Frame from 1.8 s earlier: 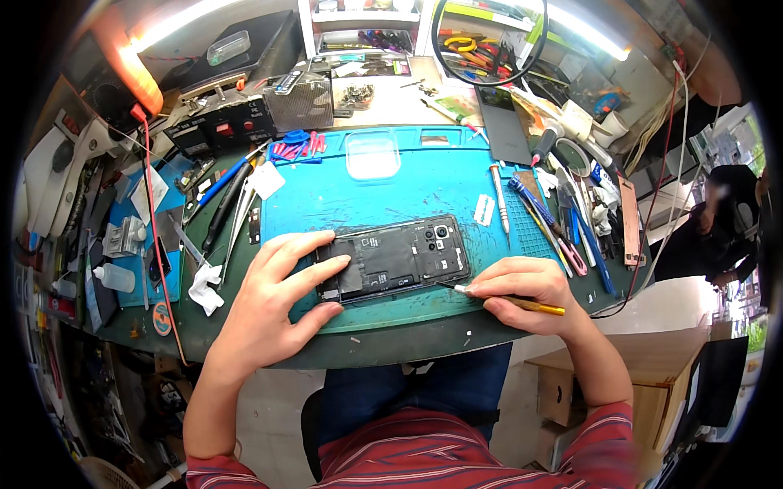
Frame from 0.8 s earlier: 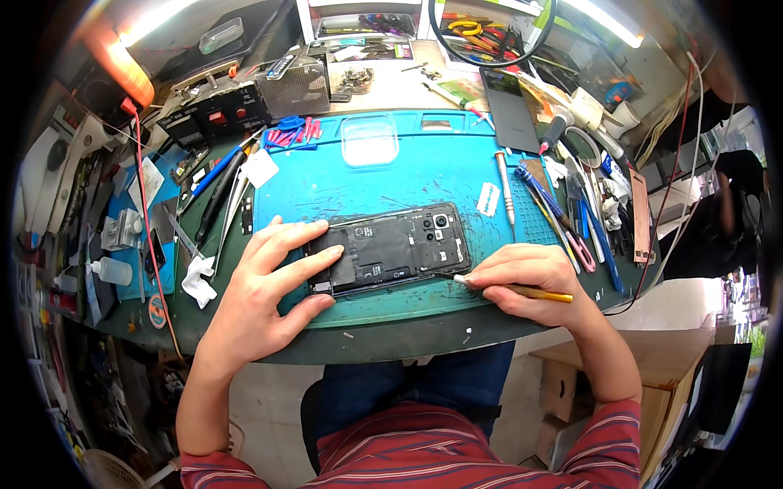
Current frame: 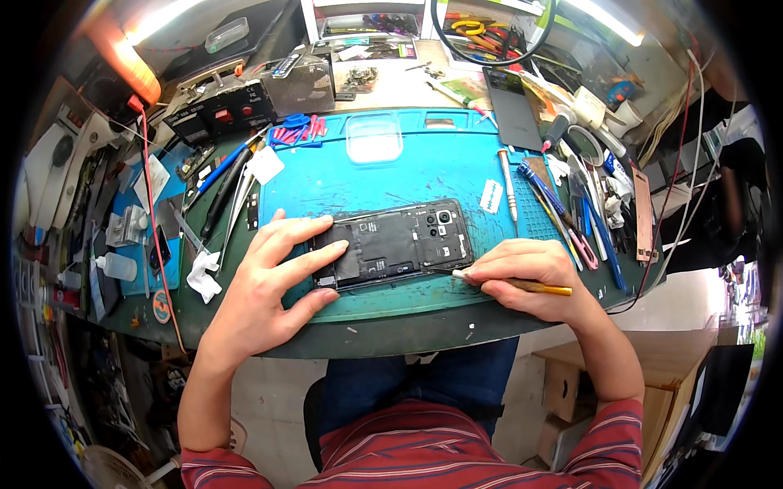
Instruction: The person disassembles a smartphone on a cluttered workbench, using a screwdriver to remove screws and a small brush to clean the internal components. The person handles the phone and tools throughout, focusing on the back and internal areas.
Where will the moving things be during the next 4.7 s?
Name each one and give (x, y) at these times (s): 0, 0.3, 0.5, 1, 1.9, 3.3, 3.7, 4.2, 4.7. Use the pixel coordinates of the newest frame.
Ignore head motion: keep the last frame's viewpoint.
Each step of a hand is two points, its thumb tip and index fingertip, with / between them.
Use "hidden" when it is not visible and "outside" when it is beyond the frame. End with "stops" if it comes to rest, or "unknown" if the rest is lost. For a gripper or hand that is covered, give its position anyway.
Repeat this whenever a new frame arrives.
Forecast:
gold-handled craft knife: (507, 282) (500, 284) (502, 282) (491, 286) (467, 292) (424, 297) (409, 301) (413, 299) (405, 301)
right hand: (481, 291)/(464, 276) (476, 292)/(457, 278) (475, 293)/(457, 277) (463, 294)/(444, 279) (439, 299)/(418, 283) (402, 305)/(377, 290) (385, 309)/(365, 295) (388, 305)/(366, 294) (381, 306)/(356, 292)

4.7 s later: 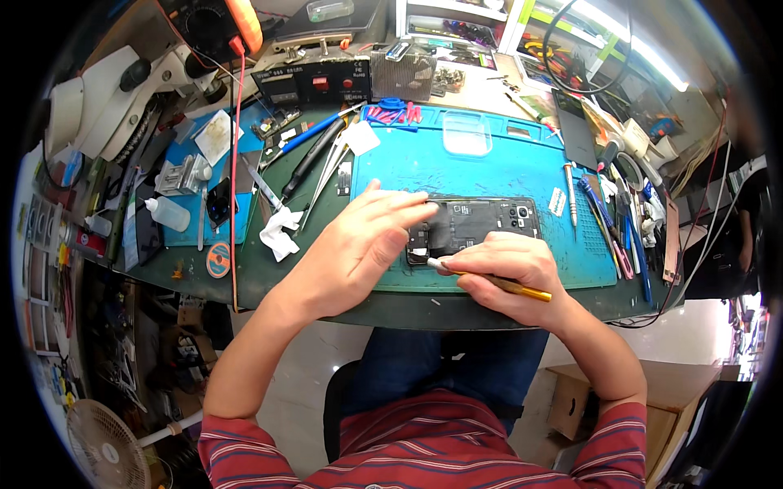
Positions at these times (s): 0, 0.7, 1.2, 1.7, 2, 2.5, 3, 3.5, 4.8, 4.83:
gold-handled craft knife: (487, 279) (585, 286) (578, 276) (575, 270) (575, 273) (571, 271) (567, 269) (533, 325) (581, 266) (580, 266)
left hand: (412, 237)/(432, 214) (424, 331)/(421, 310) (410, 273)/(424, 218) (406, 275)/(426, 216) (411, 274)/(427, 218) (411, 272)/(427, 217) (406, 274)/(428, 215) (419, 276)/(424, 207) (405, 269)/(409, 204) (405, 269)/(409, 204)
right hand: (461, 283)/(445, 265) (570, 286)/(563, 272) (559, 279)/(549, 265) (556, 276)/(546, 262) (556, 276)/(546, 262) (551, 275)/(542, 261) (545, 274)/(534, 261) (513, 334)/(502, 321) (564, 270)/(553, 257) (563, 270)/(552, 257)

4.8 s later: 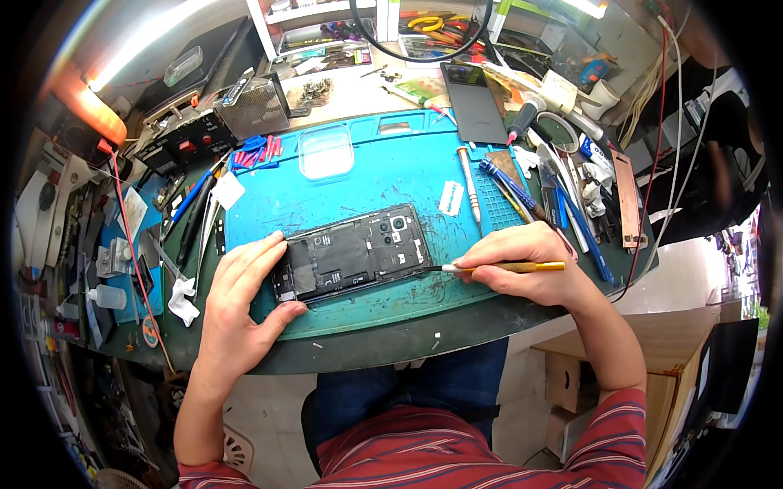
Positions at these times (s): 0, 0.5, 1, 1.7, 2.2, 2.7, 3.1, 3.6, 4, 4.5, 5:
black smartphone with back cover removed: (351, 254) (351, 253) (352, 254) (348, 256) (345, 257) (339, 257) (339, 260) (338, 259) (336, 261) stops
gold-handled craft knife: (498, 267) (496, 263) (494, 267) (485, 271) (441, 333) (352, 339) (349, 349) (331, 354) (327, 358) (324, 349) (321, 333)
right hand: (477, 276)/(459, 264) (473, 275)/(456, 263) (470, 276)/(452, 264) (463, 281)/(444, 267) (419, 340)/(395, 332) (331, 337)/(315, 316) (333, 340)/(312, 321) (315, 336)/(299, 317) (310, 335)/(297, 316) (306, 325)/(294, 307) (306, 318)/(294, 301)

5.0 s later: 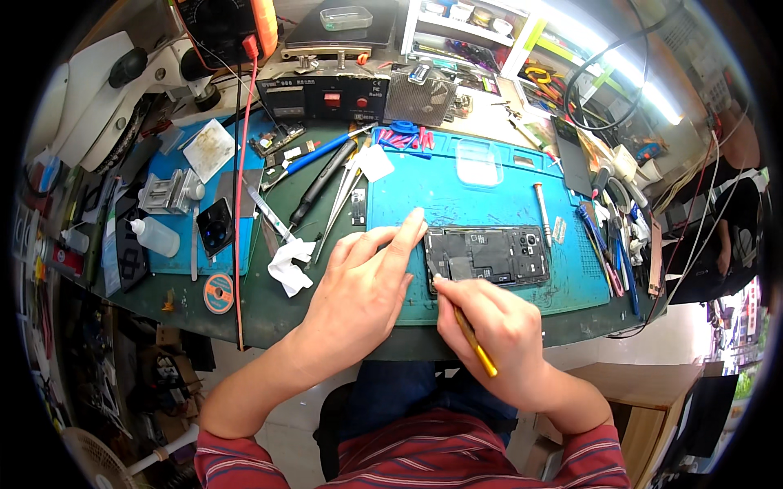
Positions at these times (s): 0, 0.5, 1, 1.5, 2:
gold-handled craft knife: (462, 320) (462, 308) (464, 307) (463, 317) (459, 298)
right hand: (441, 306)/(442, 288) (442, 298)/(442, 279) (445, 297)/(445, 275) (443, 301)/(442, 280) (438, 289)/(438, 269)

